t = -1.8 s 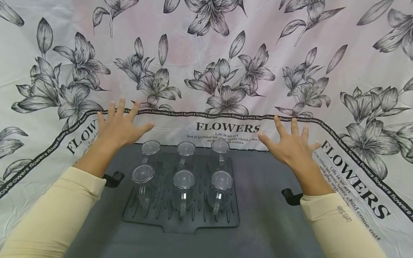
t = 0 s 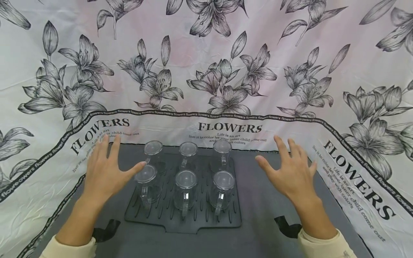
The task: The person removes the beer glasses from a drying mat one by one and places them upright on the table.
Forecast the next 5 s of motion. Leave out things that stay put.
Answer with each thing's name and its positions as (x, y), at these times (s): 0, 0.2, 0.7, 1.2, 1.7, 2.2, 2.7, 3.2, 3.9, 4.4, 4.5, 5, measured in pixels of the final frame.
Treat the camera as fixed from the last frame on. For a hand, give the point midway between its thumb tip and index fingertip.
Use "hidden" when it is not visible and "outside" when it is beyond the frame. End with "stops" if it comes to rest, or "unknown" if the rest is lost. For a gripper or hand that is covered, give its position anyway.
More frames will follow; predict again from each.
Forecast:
left hand: (134, 148) (133, 154) (133, 171) (136, 182) (141, 193) (143, 202) (145, 208) unknown

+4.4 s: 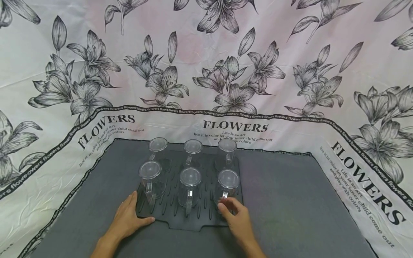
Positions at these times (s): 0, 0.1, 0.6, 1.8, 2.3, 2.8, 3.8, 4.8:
clear beer mug with handle: (226, 189) (226, 189) (227, 189) (246, 169) (249, 170) (254, 168) (247, 168) (243, 171)
right hand: (222, 201) (221, 201) (220, 202) (243, 189) (247, 189) (247, 191) (240, 194) (247, 193)

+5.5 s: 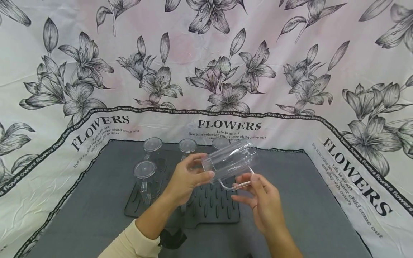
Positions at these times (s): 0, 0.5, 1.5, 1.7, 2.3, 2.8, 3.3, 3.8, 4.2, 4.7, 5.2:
clear beer mug with handle: (230, 163) (231, 163) (259, 153) (262, 152) (269, 147) (266, 145) (263, 146) (258, 153) (256, 158) stops
left hand: (213, 164) (216, 169) (171, 160) (154, 157) (126, 172) (135, 189) (142, 197) (143, 200) stops
right hand: (248, 177) (251, 175) (263, 172) (266, 169) (271, 162) (270, 158) (266, 157) (262, 161) (260, 166) (259, 168) (270, 167)

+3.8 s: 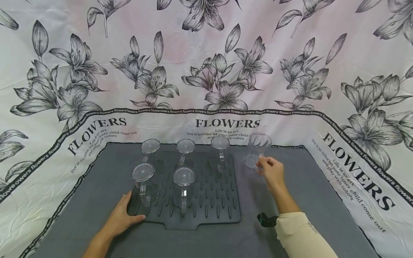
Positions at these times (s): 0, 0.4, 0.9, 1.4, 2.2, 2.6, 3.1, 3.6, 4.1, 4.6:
right hand: (261, 159) (260, 164) (259, 166) (269, 164) (269, 170) (254, 175) (232, 181) (212, 190) (197, 194) (190, 198)

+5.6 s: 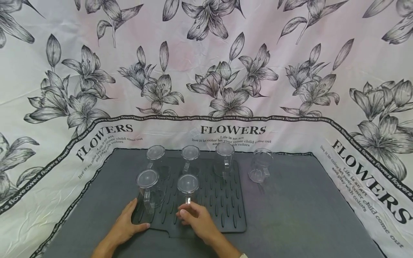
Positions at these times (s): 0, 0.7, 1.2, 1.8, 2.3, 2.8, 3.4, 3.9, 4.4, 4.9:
clear beer mug with handle: (188, 193) (195, 192) (214, 181) (235, 164) (250, 158) (247, 162) (248, 165) (246, 169) (241, 170) (237, 171)
right hand: (184, 209) (192, 211) (210, 202) (232, 186) (244, 179) (246, 180) (244, 185) (243, 189) (239, 194) (235, 197)

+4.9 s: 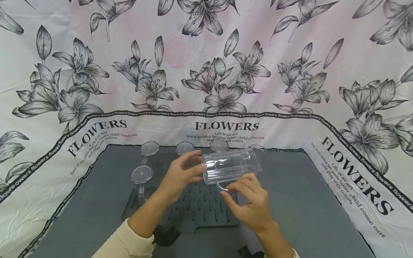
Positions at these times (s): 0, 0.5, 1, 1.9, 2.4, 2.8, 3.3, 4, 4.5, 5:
clear beer mug with handle: (230, 166) (226, 169) (219, 166) (221, 170) (226, 173) (237, 169) (252, 162) (274, 150) (290, 145) (292, 145)
left hand: (206, 158) (208, 164) (202, 162) (209, 176) (209, 179) (192, 173) (159, 166) (128, 177) (132, 194) (137, 205)
right hand: (228, 191) (224, 194) (244, 178) (240, 181) (239, 186) (245, 183) (259, 178) (282, 166) (294, 157) (297, 157)

